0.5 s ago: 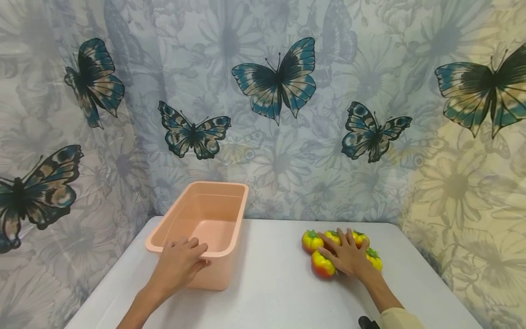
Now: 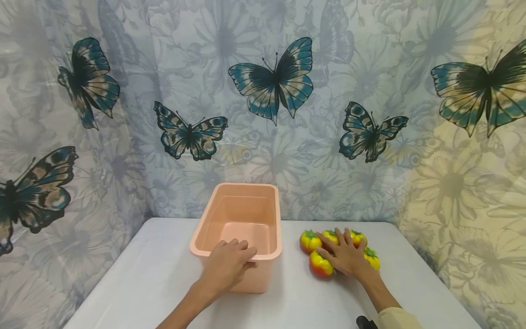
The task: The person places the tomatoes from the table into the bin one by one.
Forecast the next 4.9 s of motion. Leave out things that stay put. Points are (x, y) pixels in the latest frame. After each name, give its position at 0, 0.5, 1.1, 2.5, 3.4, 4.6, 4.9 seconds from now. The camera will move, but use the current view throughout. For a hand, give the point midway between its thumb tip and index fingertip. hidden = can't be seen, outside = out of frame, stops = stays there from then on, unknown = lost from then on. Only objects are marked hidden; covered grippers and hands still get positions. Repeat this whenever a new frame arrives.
peach plastic bin: (239, 236) (254, 233) stops
left hand: (260, 264) (282, 259) (280, 261) (272, 246) (232, 226) stops

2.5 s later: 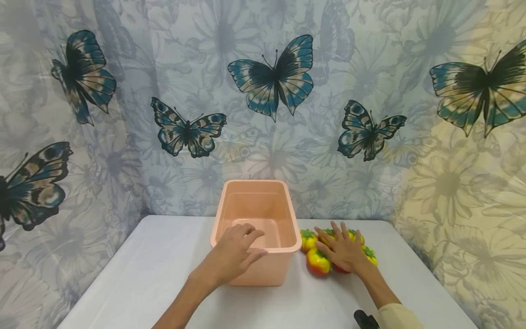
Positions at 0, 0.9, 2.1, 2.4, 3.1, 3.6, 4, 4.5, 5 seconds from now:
yellow-red tomato: (368, 259) (368, 259) (368, 259) (368, 259) (365, 259) (367, 261) (372, 252) (364, 240) (356, 228)
left hand: (271, 244) (230, 224) stops
right hand: (324, 237) (342, 227) (367, 252) (366, 257) (366, 260) (369, 262) (373, 254) (368, 236) (357, 228)

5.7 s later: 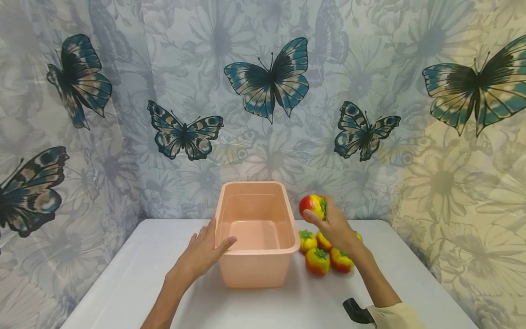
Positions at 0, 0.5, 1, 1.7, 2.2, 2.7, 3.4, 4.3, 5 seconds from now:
yellow-red tomato: (313, 208) (277, 235) hidden hidden hidden hidden hidden hidden hidden
yellow-red tomato: (350, 239) (350, 239) (350, 239) (350, 239) (350, 239) (350, 239) (350, 239) (354, 236) (357, 217)
right hand: (317, 205) (285, 210) (286, 208) (303, 201) (335, 190) (356, 203) (362, 212) (361, 235) (361, 215)

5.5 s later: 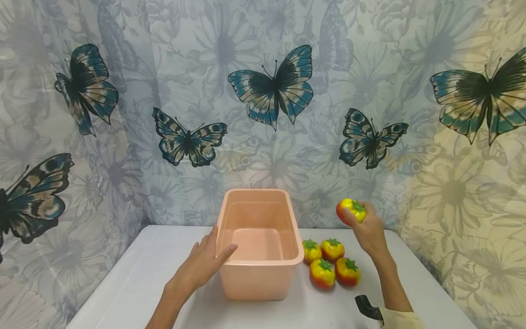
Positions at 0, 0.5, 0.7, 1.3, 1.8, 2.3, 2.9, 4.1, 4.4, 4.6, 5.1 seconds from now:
yellow-red tomato: (351, 212) (313, 215) (288, 233) hidden hidden hidden hidden hidden hidden hidden hidden
yellow-red tomato: (348, 272) (348, 272) (348, 272) (348, 272) (348, 272) (348, 272) (348, 272) (353, 244) (347, 231) (340, 218) (298, 217)
right hand: (358, 208) (315, 212) (295, 222) (304, 220) (312, 220) (341, 228) (354, 251) (358, 249) (351, 234) (343, 219) (303, 220)

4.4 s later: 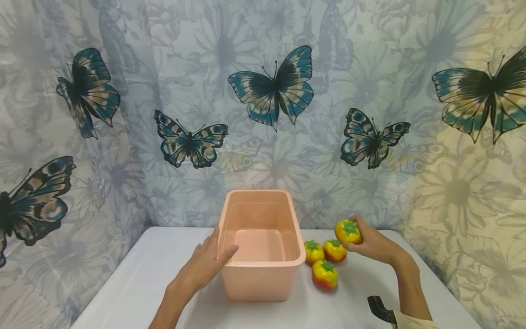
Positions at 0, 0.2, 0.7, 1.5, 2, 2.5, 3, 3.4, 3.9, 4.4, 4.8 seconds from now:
yellow-red tomato: (348, 232) (342, 219) (298, 218) hidden hidden hidden hidden hidden hidden hidden hidden
yellow-red tomato: (334, 251) (334, 251) (334, 251) (334, 251) (334, 251) (334, 251) (334, 251) (334, 251) (338, 247) (342, 232) (344, 228)
right hand: (353, 235) (345, 220) (304, 220) (313, 216) (321, 215) (344, 218) (346, 239) (344, 248) (346, 251) (351, 235) (349, 229)

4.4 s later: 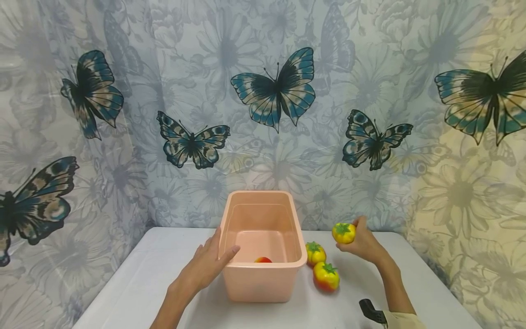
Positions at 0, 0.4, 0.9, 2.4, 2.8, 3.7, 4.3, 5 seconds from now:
yellow-red tomato: (344, 234) (346, 230) (348, 223) (283, 260) stops
right hand: (353, 237) (350, 230) (352, 223) (302, 220) (303, 220) (338, 275) (333, 282) (335, 268)

